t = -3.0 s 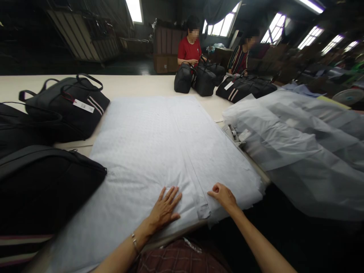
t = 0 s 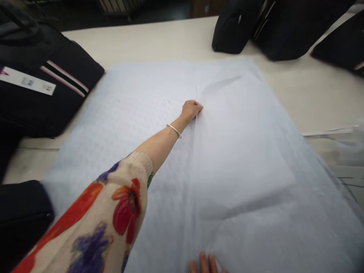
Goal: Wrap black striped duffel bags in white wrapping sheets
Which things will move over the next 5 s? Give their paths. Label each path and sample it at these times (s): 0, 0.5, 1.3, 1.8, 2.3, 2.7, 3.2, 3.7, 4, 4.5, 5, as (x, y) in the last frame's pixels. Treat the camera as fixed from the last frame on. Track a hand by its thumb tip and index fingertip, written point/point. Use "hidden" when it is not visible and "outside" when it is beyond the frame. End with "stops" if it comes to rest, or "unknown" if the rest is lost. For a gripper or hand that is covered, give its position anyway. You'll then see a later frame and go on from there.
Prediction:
plain white wrapping sheet: (250, 171) (246, 162) (254, 194) (252, 211) (255, 209) (251, 204) stops
left hand: (200, 109)/(198, 109) (186, 108)/(187, 107) (196, 220)/(202, 193) (187, 255)/(200, 229) (187, 241)/(199, 217) (181, 229)/(193, 210) (176, 217)/(188, 200) (180, 224)/(188, 202) (182, 226)/(190, 204) (182, 237)/(195, 212) (185, 244)/(196, 217)

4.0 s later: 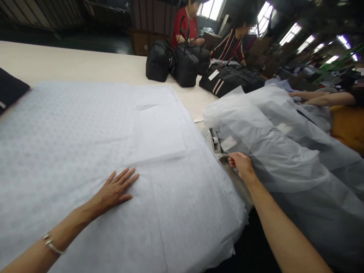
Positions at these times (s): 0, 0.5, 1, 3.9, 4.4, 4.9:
plain white wrapping sheet: (179, 159) (179, 159) (179, 159) (171, 140) (170, 139) (165, 143)
piece of clear tape: (226, 155) (225, 173) (118, 272) hidden hidden hidden
left hand: (131, 193)/(137, 177) (131, 197)/(139, 178) (132, 198)/(139, 179) (127, 107)/(128, 107) (122, 107)/(119, 103) (124, 132)/(127, 126)
right hand: (229, 155)/(230, 157) (223, 171)/(224, 174) outside unknown

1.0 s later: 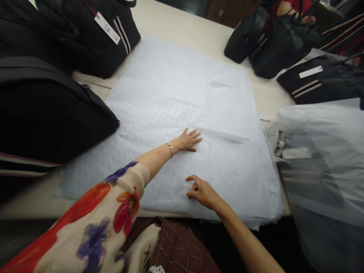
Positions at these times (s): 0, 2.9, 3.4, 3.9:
plain white wrapping sheet: (236, 144) (225, 123) (226, 122) (228, 123)
left hand: (195, 150)/(202, 140) (203, 78)/(203, 78) (199, 76)/(198, 71) (197, 100)/(200, 95)

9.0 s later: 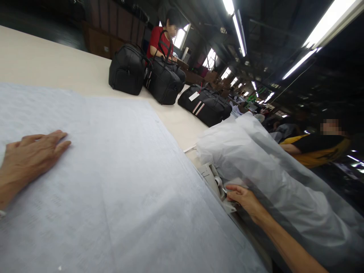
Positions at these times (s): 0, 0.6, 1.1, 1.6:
piece of clear tape: (225, 190) (161, 161) (76, 123) (63, 113)
left hand: (67, 143)/(64, 136) (65, 146)/(64, 140) (69, 146)/(66, 140) (78, 145)/(69, 142)

